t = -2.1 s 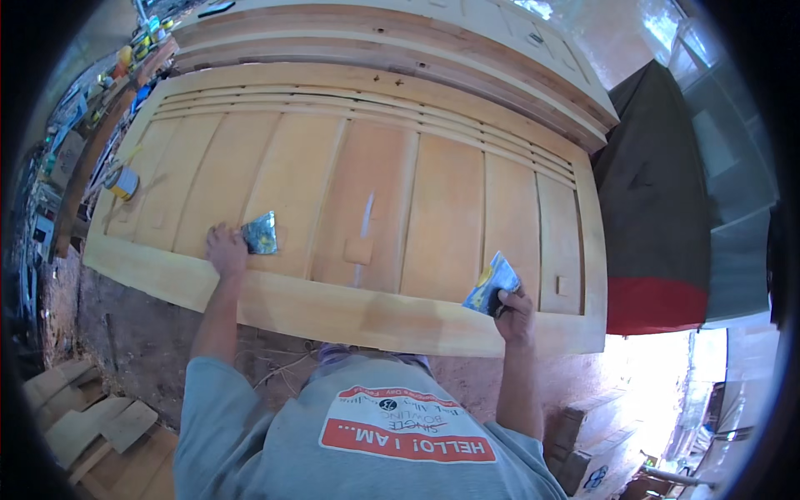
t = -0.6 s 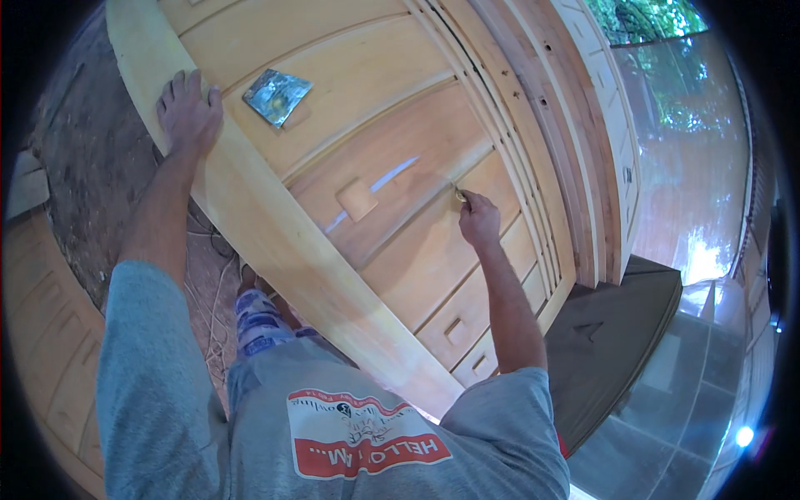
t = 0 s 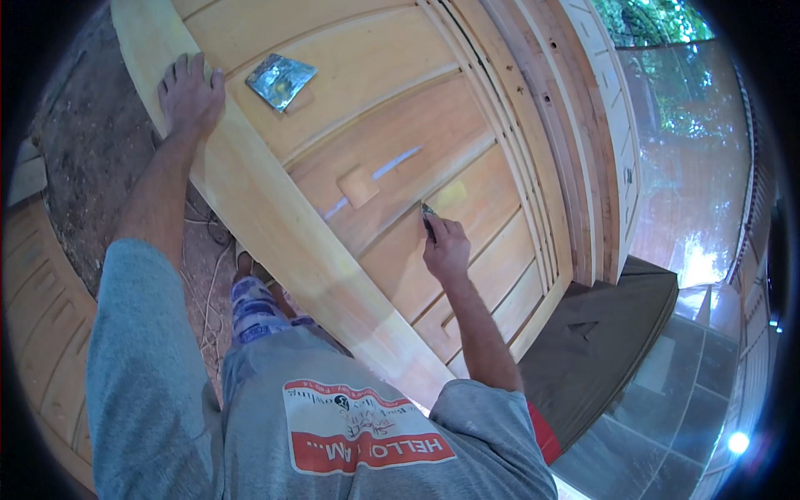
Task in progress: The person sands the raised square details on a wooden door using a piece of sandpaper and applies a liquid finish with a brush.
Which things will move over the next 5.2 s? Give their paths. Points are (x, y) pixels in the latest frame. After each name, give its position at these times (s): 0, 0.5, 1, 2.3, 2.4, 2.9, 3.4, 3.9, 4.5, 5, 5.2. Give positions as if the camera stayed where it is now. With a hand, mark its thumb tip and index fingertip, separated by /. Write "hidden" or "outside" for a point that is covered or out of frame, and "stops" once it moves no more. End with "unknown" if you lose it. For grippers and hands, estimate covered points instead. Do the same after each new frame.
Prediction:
metal putty scraper with dark grip: (428, 219) (431, 248) (469, 190) (402, 275) (441, 244) (430, 223) (429, 250) (470, 203) (489, 226) (481, 190) (440, 228)
right hand: (432, 237)/(431, 217) (439, 253)/(437, 237) (474, 201)/(469, 187) (413, 285)/(406, 268) (443, 255)/(438, 239) (436, 236)/(432, 218) (431, 261)/(425, 245) (470, 210)/(466, 199) (489, 232)/(488, 220) (483, 197)/(479, 185) (446, 235)/(440, 222)

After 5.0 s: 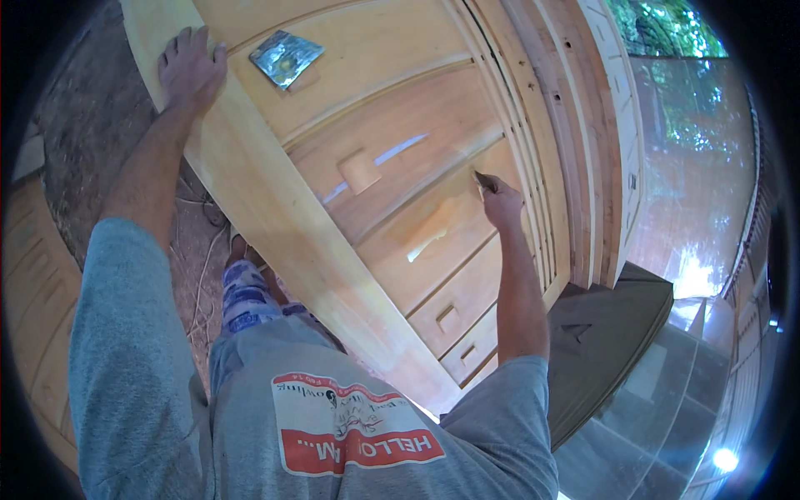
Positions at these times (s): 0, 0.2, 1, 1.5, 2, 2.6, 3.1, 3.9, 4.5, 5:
metal putty scraper with dark grip: (484, 182) (440, 219) (477, 178) (454, 211) (477, 178) (498, 195) (489, 203) (504, 220) (498, 204) (405, 281)
right hand: (485, 190)/(482, 177) (446, 226)/(440, 212) (479, 187)/(474, 171) (457, 218)/(454, 202) (479, 184)/(476, 172) (502, 207)/(498, 194) (491, 207)/(487, 197) (507, 229)/(509, 219) (499, 212)/(498, 202) (413, 294)/(415, 278)

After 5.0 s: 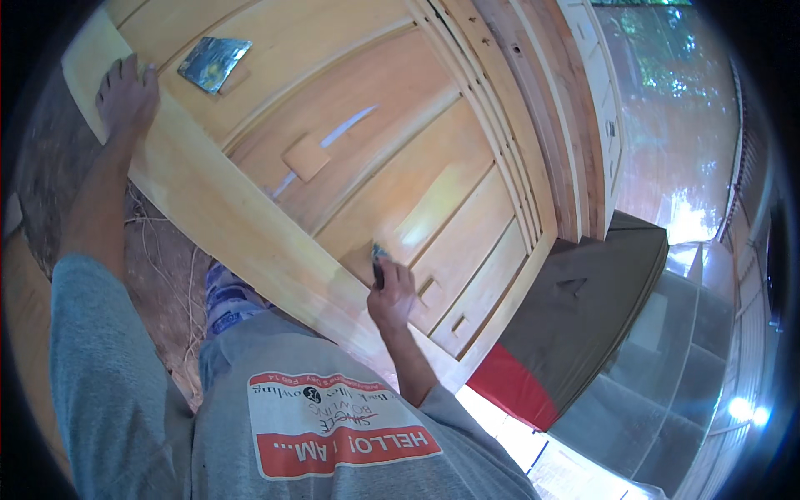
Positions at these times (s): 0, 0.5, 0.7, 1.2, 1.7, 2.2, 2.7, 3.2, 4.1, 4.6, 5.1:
metal putty scraper with dark grip: (378, 262) (482, 155) (474, 162) (392, 267) (485, 147) (471, 188) (470, 179) (433, 244) (410, 264) (348, 255) (348, 249)
right hand: (388, 274)/(387, 258) (486, 162)/(481, 152) (478, 167)/(473, 158) (407, 273)/(401, 261) (492, 151)/(487, 142) (468, 194)/(462, 182) (473, 187)/(468, 176) (435, 252)/(438, 242) (430, 274)/(427, 270) (372, 263)/(370, 263) (370, 258)/(364, 240)

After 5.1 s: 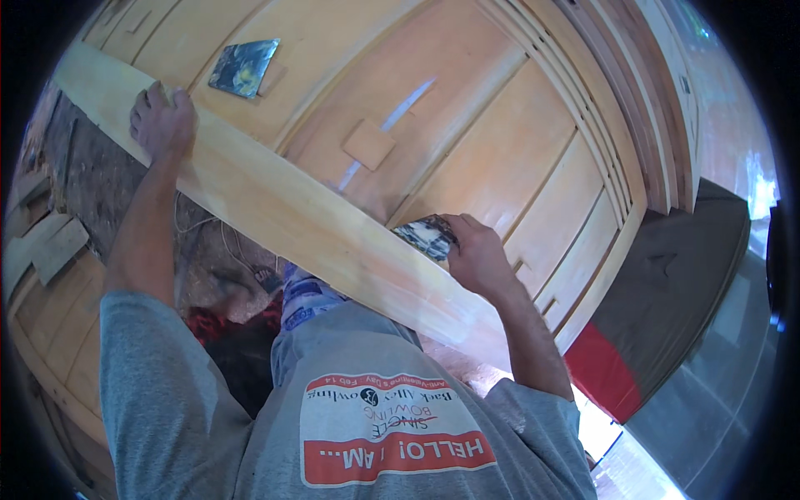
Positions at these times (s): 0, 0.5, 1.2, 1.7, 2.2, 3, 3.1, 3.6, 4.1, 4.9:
metal putty scraper with dark grip: (428, 236) (437, 226) (420, 226) (488, 163) (429, 235) (504, 141) (477, 176) (440, 203) (513, 149) (473, 175)
right hand: (452, 245)/(444, 225) (435, 231)/(451, 205) (415, 239)/(436, 212) (477, 169)/(506, 156) (427, 244)/(447, 219) (488, 153)/(516, 143) (468, 179)/(497, 166) (434, 208)/(460, 186) (499, 149)/(532, 140) (470, 180)/(492, 168)

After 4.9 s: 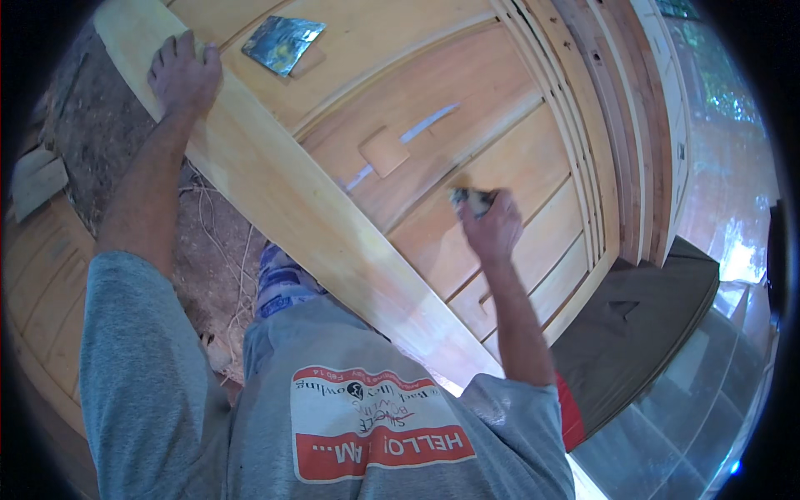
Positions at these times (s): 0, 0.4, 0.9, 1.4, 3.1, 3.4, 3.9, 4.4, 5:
metal putty scraper with dark grip: (471, 200) (477, 203) (504, 165) (445, 269) (435, 270) (509, 201) (452, 292) (480, 252) (452, 293)
right hand: (467, 205)/(491, 197) (471, 204)/(496, 198) (494, 172)/(519, 167) (442, 271)/(465, 259) (434, 274)/(453, 261) (501, 210)/(524, 203) (449, 294)/(470, 286) (479, 254)/(500, 242) (449, 295)/(469, 288)

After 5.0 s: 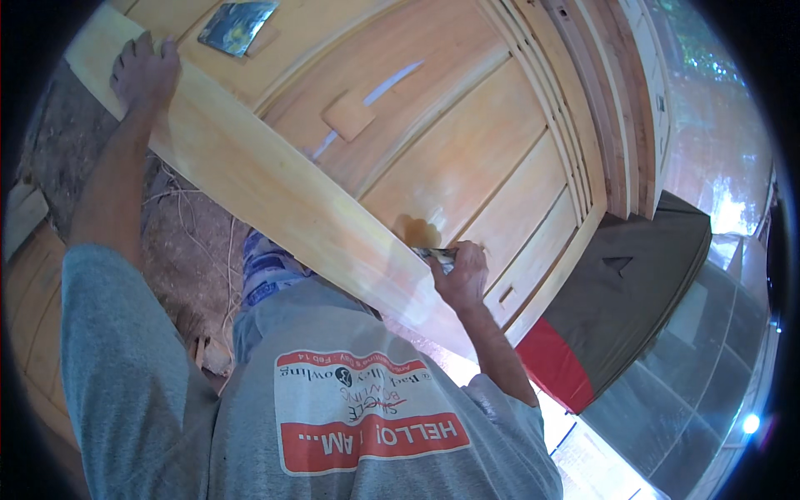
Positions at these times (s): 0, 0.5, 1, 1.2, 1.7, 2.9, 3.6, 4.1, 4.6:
metal putty scraper with dark grip: (436, 256) (486, 189) (441, 228) (430, 236) (541, 134) (479, 166) (487, 71) (479, 4) (474, 6)
right hand: (434, 259)/(454, 249) (484, 190)/(503, 184) (442, 227)/(462, 215) (432, 236)/(451, 222) (531, 132)/(555, 136) (472, 191)/(465, 192) (488, 80)/(497, 71) (491, 14)/(492, 6) (484, 13)/(487, 3)

